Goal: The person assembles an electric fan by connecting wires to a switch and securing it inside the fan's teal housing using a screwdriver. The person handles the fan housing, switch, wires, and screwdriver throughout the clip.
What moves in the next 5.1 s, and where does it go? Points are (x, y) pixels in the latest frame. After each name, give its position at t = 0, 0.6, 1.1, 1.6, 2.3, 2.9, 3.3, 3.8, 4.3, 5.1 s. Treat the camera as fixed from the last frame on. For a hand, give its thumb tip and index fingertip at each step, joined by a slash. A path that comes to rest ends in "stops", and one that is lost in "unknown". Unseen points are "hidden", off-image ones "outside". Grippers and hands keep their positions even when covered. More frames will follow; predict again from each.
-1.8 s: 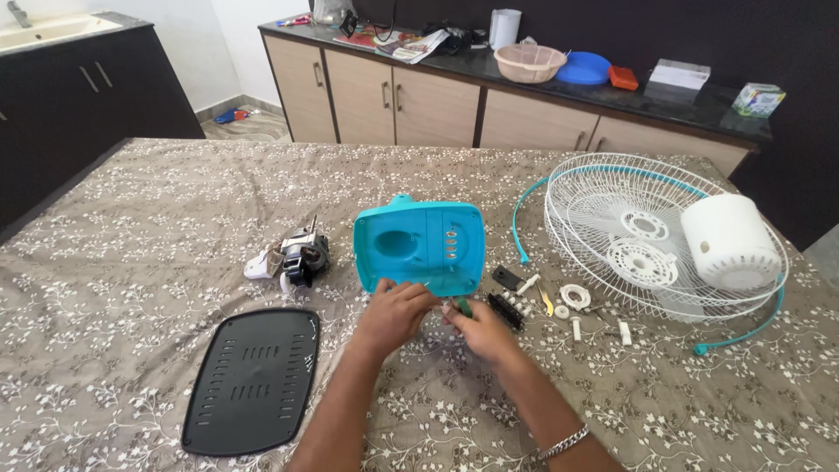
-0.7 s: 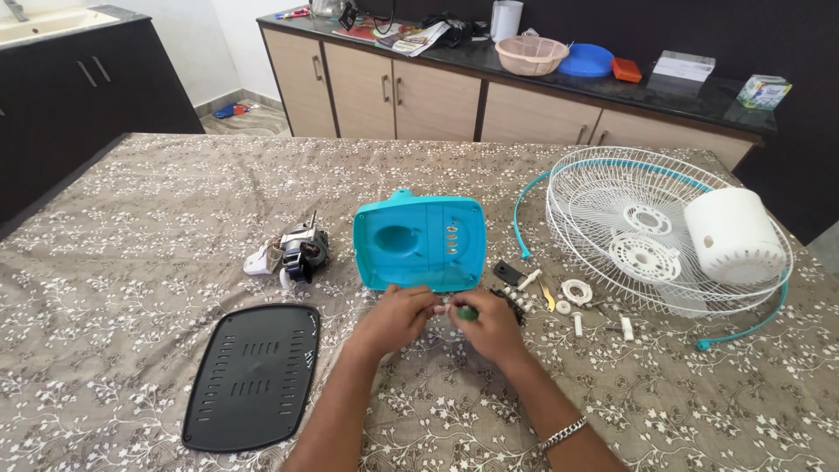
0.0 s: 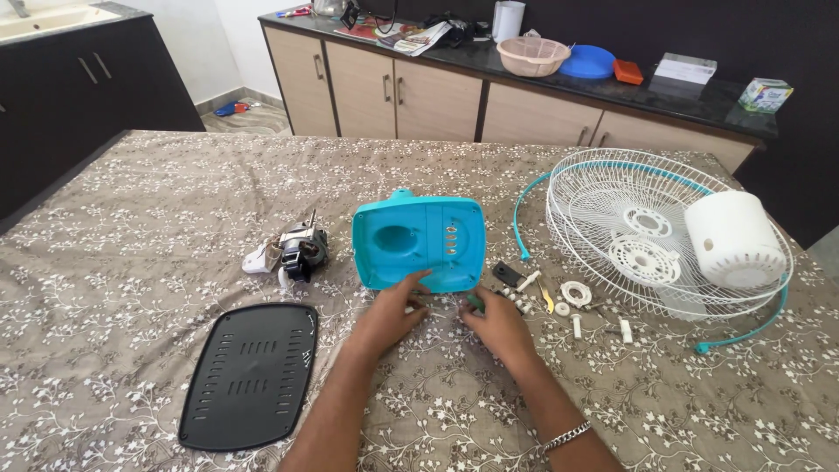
green-handled screwdriver: (473, 302) (461, 309) (463, 310) (458, 312) (456, 312) (458, 309) (457, 314) (467, 309) (475, 301) (488, 286)
left hand: (427, 313)/(429, 270) (430, 317)/(435, 296) (432, 319)/(438, 305) (433, 318)/(438, 306) (428, 317)/(434, 306) (428, 314)/(436, 305) (428, 315)/(433, 307) (428, 316)/(433, 308) (438, 320)/(440, 306) (446, 327)/(450, 310)
right hand: (462, 313)/(468, 299) (449, 323)/(456, 310) (455, 319)/(453, 305) (456, 322)/(458, 310) (448, 322)/(453, 311) (449, 323)/(457, 313) (448, 327)/(455, 309) (458, 318)/(461, 299) (505, 271)/(496, 298) (511, 267)/(487, 278)

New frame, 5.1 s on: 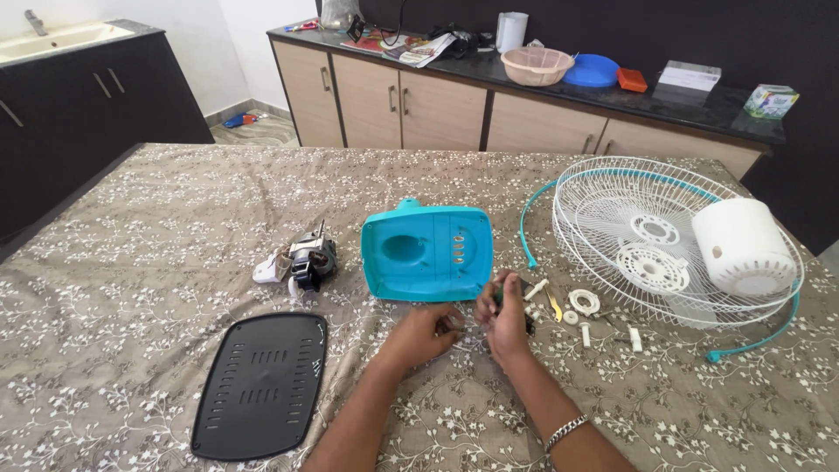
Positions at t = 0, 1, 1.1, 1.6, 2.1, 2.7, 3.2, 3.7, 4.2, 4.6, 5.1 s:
green-handled screwdriver: (497, 296) (478, 306) (477, 306) (481, 309) (474, 312) (474, 310) (465, 314) (456, 318) (445, 323) stops
left hand: (455, 337)/(459, 320) (448, 340)/(452, 317) (448, 339)/(453, 317) (449, 341)/(455, 319) (450, 341)/(454, 318) (450, 343)/(455, 317) (437, 313)/(433, 295) (427, 305)/(427, 291) (431, 309)/(430, 302) (438, 318)/(442, 310) (435, 315)/(433, 310)
right hand: (519, 277)/(495, 288) (486, 288)/(480, 314) (486, 289)/(480, 314) (485, 290)/(483, 314) (482, 294)/(479, 319) (481, 293)/(481, 316) (460, 292)/(455, 276) (448, 316)/(444, 294) (450, 318)/(455, 310) (452, 317)/(454, 310) (446, 310)/(449, 306)

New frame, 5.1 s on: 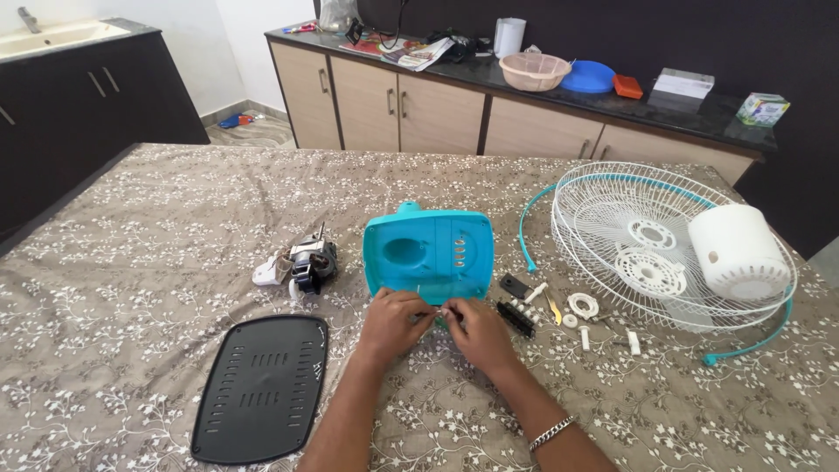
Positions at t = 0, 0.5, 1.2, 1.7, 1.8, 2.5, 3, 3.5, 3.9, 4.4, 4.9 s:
left hand: (434, 317)/(432, 312) (436, 317)/(436, 309) (430, 301)/(426, 294) (434, 314)/(436, 305) (433, 314)/(435, 306) (434, 315)/(433, 309) (432, 315)/(433, 309) (429, 317)/(431, 310) (429, 302)/(415, 281) (434, 337)/(436, 323) (435, 321)/(436, 315)
right hand: (445, 312)/(448, 308) (448, 311)/(450, 307) (453, 324)/(454, 308) (445, 321)/(446, 302) (445, 320)/(449, 311) (445, 307)/(443, 315) (447, 321)/(447, 310) (443, 318)/(446, 315) (443, 319)/(443, 314) (461, 315)/(465, 307) (453, 329)/(448, 318)

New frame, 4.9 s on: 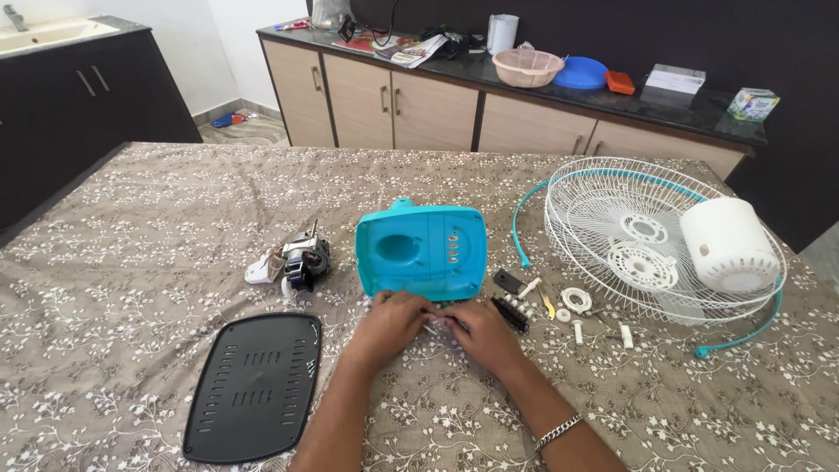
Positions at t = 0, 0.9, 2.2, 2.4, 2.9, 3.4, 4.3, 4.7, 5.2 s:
white capacitor with wires: hidden hidden (402, 349) (402, 348) (418, 339) (395, 351) (398, 348) (392, 355) (416, 352)
left hand: (429, 317)/(430, 311) (434, 322)/(435, 313) (435, 332)/(435, 335) (436, 332)/(437, 336) (429, 322)/(435, 318) (434, 333)/(432, 342) (436, 329)/(425, 343) (437, 336)/(421, 350) (431, 337)/(434, 333)
right hand: (447, 325)/(443, 314) (455, 322)/(451, 313) (447, 333)/(448, 323) (449, 332)/(448, 323) (448, 319)/(448, 313) (449, 334)/(446, 324) (448, 328)/(448, 315) (447, 337)/(447, 325) (446, 336)/(447, 332)

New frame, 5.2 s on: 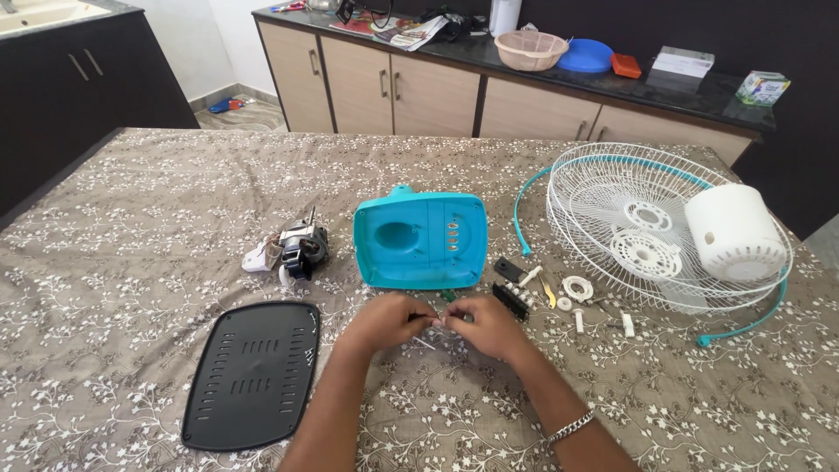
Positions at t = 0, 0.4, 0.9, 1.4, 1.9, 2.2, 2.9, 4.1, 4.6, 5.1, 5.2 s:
green-handled screwdriver: (448, 296) (454, 297) (524, 294) (540, 308) (555, 322) stops
white capacitor with wires: (417, 340) (416, 327) (414, 324) (412, 321) (403, 314) (398, 289) (488, 284) (462, 297) (444, 276) (450, 315) (451, 315)
black push-button switch: (511, 300) (511, 300) (511, 300) (516, 299) (482, 288) (442, 306) (442, 312) (408, 285) stops
left hand: (432, 324)/(434, 320) (426, 309)/(427, 304) (423, 295)/(422, 290) (429, 298)/(428, 285) (415, 330)/(417, 288) (410, 291)/(403, 264) (449, 326)/(453, 291) (404, 264)/(409, 258) (401, 265)/(412, 263) (412, 269)/(414, 263) (411, 268)/(416, 265)
right hand: (446, 324)/(448, 320) (455, 309)/(458, 293) (526, 312)/(530, 298) (513, 310)/(528, 289) (482, 309)/(491, 294) (442, 320)/(454, 296) (491, 290)/(481, 278) (458, 275)/(461, 265) (442, 283)/(436, 283) (446, 279)/(457, 263) (445, 281)/(460, 265)

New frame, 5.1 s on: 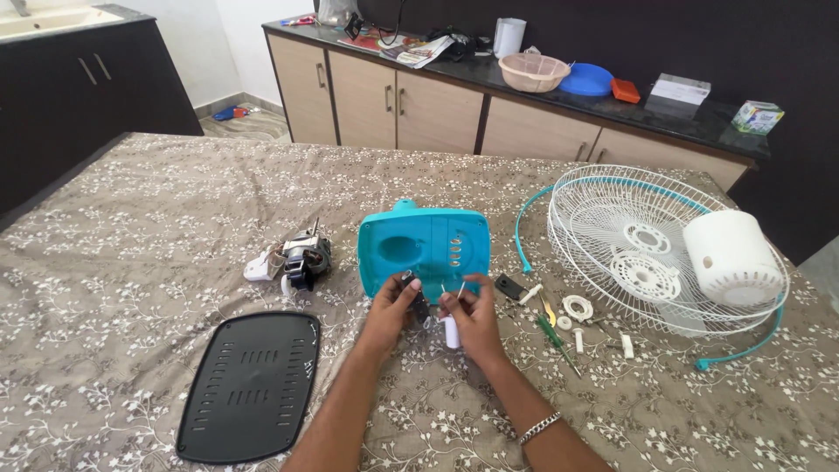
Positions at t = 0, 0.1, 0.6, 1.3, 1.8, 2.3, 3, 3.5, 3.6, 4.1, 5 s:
black push-button switch: (417, 299) (415, 298) (405, 297) (402, 298) (400, 298) (381, 292) (382, 292) (403, 298) (410, 301) (418, 305) (421, 311)
left hand: (414, 284)/(416, 278) (413, 283)/(418, 280) (398, 275)/(418, 277) (400, 275)/(415, 278) (396, 273)/(410, 274) (376, 269)/(386, 266) (380, 272)/(389, 272) (401, 280)/(413, 280) (410, 285)/(422, 285) (417, 288)/(427, 285) (423, 292)/(439, 285)
right hand: (447, 295)/(458, 280) (447, 297)/(462, 281) (445, 302)/(438, 300) (440, 302)/(434, 307) (436, 308)/(436, 303) (437, 320)/(424, 297) (422, 328)/(445, 302) (449, 299)/(434, 295) (440, 314)/(428, 312) (447, 307)/(443, 306) (441, 309)/(435, 311)

